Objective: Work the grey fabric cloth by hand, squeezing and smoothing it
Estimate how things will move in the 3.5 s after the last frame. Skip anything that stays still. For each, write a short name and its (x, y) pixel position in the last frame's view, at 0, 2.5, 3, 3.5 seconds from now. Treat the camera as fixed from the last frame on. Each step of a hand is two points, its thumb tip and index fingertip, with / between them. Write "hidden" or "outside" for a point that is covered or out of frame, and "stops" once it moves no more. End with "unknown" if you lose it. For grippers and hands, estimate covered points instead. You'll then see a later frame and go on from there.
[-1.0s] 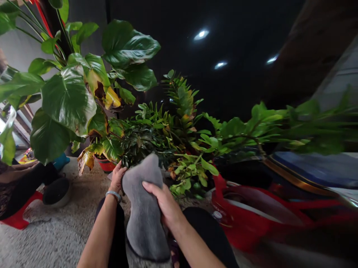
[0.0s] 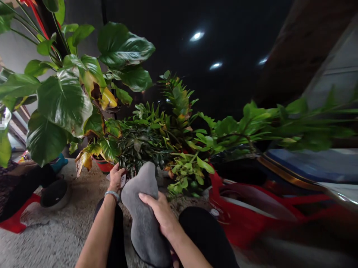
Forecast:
grey cloth: (145, 214) (135, 205) (130, 195) (146, 182)
right hand: (140, 190)/(141, 190) (131, 186)/(131, 186) (125, 179)/(125, 178) (149, 167)/(146, 171)

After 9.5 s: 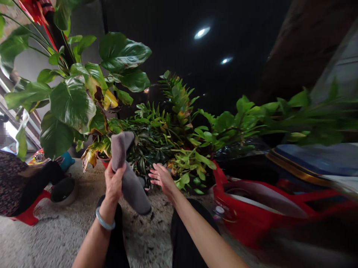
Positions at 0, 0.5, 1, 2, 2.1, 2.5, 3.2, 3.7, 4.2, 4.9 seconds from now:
grey cloth: (126, 170) (140, 164) (150, 163) (134, 171) (117, 151) (115, 177) (114, 151) (140, 154) (157, 172) (130, 139)
left hand: (126, 163)/(122, 160) (135, 165)/(142, 152) (143, 163)/(154, 149) (127, 175)/(133, 163) (113, 155)/(116, 143) (112, 177)/(116, 165) (111, 156)/(109, 144) (135, 157)/(136, 143) (148, 174)/(159, 161) (125, 149)/(127, 137)
right hand: (153, 164)/(155, 164) (151, 164)/(153, 165) (156, 167)/(155, 169) (157, 172)/(155, 168) (156, 172)/(154, 168) (157, 172)/(155, 168) (157, 172)/(156, 168) (160, 173)/(159, 169) unknown

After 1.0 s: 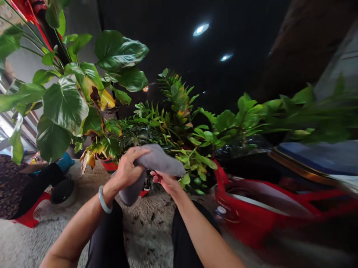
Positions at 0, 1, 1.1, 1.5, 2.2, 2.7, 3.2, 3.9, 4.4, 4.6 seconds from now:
grey cloth: (148, 165) (132, 173) (114, 152) (113, 180) (111, 152) (138, 156) (156, 174) (128, 141) (107, 155) (111, 156)
left hand: (140, 165)/(152, 151) (124, 177)/(131, 165) (111, 157)/(113, 145) (110, 179)/(114, 166) (108, 157)/(106, 146) (133, 158)/(133, 145) (147, 176)/(157, 163) (122, 150)/(124, 138) (104, 158)/(104, 148) (109, 158)/(108, 149)

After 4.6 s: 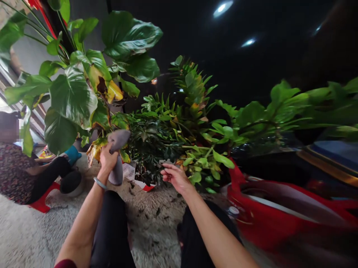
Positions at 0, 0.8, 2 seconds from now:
grey cloth: (117, 150) (130, 178) (153, 157)
left hand: (115, 153)/(114, 144) (126, 174)/(126, 163) (144, 163)/(151, 148)

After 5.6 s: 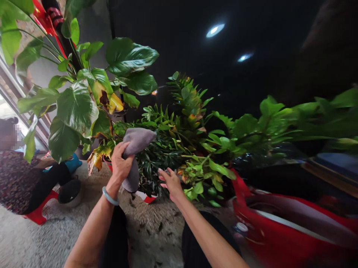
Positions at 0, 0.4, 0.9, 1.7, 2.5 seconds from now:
grey cloth: (134, 149) (140, 150) (133, 154) (125, 182) (138, 164)
left hand: (130, 157)/(130, 146) (134, 154)/(134, 142) (128, 158)/(127, 146) (121, 181)/(123, 171) (132, 171)/(131, 160)
right hand: (158, 168)/(160, 167) (160, 173)/(162, 178) (161, 179)/(162, 182) (158, 180)/(159, 182) (159, 181)/(162, 185)

